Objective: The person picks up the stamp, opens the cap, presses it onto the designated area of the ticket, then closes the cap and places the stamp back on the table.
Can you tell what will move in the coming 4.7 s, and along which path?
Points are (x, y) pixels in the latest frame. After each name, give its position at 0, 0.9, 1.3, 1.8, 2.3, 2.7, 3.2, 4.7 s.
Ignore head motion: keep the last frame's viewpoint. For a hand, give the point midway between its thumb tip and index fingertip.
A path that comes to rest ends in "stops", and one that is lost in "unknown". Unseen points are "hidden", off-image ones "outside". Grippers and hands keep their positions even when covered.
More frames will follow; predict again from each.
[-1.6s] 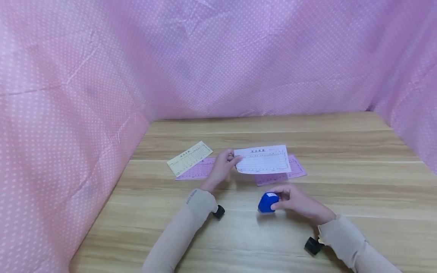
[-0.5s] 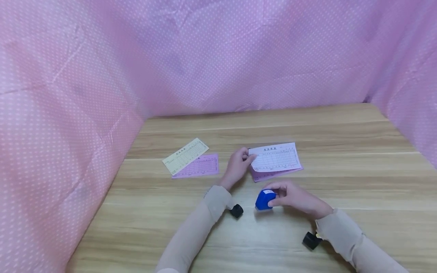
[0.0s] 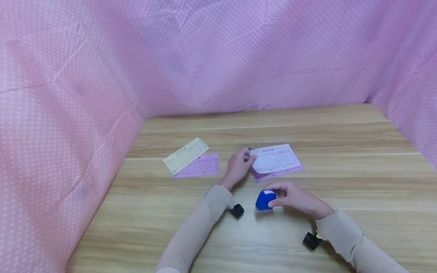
pink paper ticket: (278, 174) (278, 174) (278, 174) (278, 174) (278, 174) (281, 174) (288, 172) (292, 170)
left hand: (252, 159) (255, 163) (254, 159) (251, 160) (255, 165) (257, 172) (260, 169) (215, 145)

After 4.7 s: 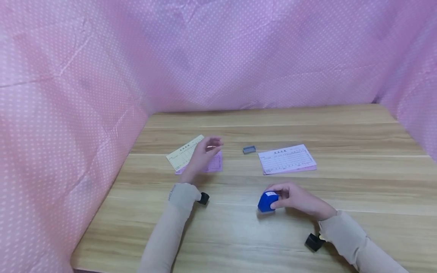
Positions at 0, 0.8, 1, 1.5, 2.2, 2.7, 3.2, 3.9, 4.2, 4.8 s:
left hand: (220, 143) (184, 144) (181, 144) (176, 147) (172, 153) (168, 155) (169, 156) (170, 157) stops

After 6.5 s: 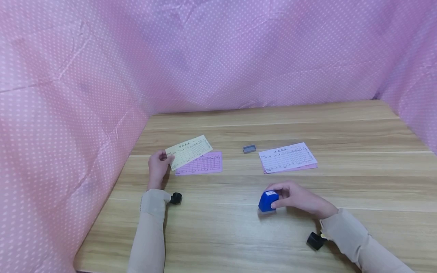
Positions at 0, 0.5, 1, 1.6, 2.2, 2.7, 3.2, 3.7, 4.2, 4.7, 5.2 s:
yellow paper ticket: (189, 152) (189, 151) (189, 150) (189, 148) (190, 149) (192, 148) (194, 148) (198, 149) (202, 149) (206, 149) (212, 151)
left hand: (168, 156) (168, 155) (169, 155) (169, 154) (169, 154) (172, 154) (173, 154) (178, 154) (181, 154) (186, 153) (191, 154)

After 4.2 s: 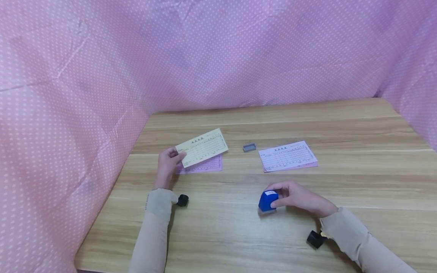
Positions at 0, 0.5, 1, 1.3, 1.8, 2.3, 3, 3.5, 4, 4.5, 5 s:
yellow paper ticket: (202, 148) (206, 148) (212, 150) (215, 151) (218, 153) (222, 155) (225, 159) (228, 163) (230, 165) (233, 169) (235, 174)
left hand: (181, 153) (186, 152) (190, 153) (193, 154) (197, 155) (201, 157) (204, 160) (206, 163) (209, 165) (211, 169) (213, 173)

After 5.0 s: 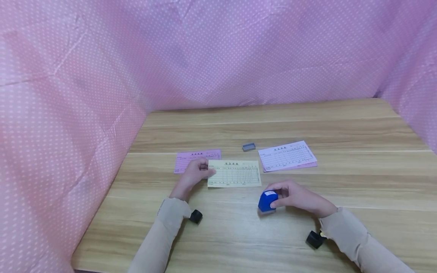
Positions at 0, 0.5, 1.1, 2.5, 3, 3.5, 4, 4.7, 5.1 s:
yellow paper ticket: (234, 174) (237, 177) (238, 179) (237, 180) (237, 180) (237, 182) (238, 184) (240, 186) (241, 187)
blue stamp: (268, 201) (268, 201) (268, 201) (268, 202) (267, 202) (266, 202) (264, 192) (266, 183) (264, 185)
left hand: (213, 172) (214, 175) (211, 174) (223, 181) (224, 182) (224, 183) (225, 186) (228, 190) (231, 191)
right hand: (266, 202) (265, 201) (265, 201) (265, 203) (264, 203) (264, 202) (262, 192) (265, 183) (261, 186)

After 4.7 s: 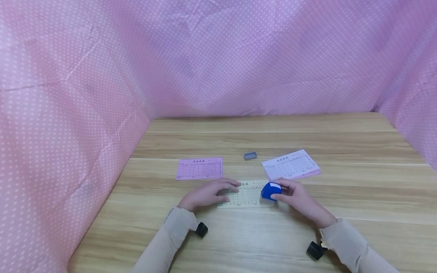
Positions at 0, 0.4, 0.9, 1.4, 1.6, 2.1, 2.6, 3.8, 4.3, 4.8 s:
blue stamp: (271, 191) (269, 193) (268, 198) stops
right hand: (270, 191) (267, 194) (264, 199) (263, 201) stops

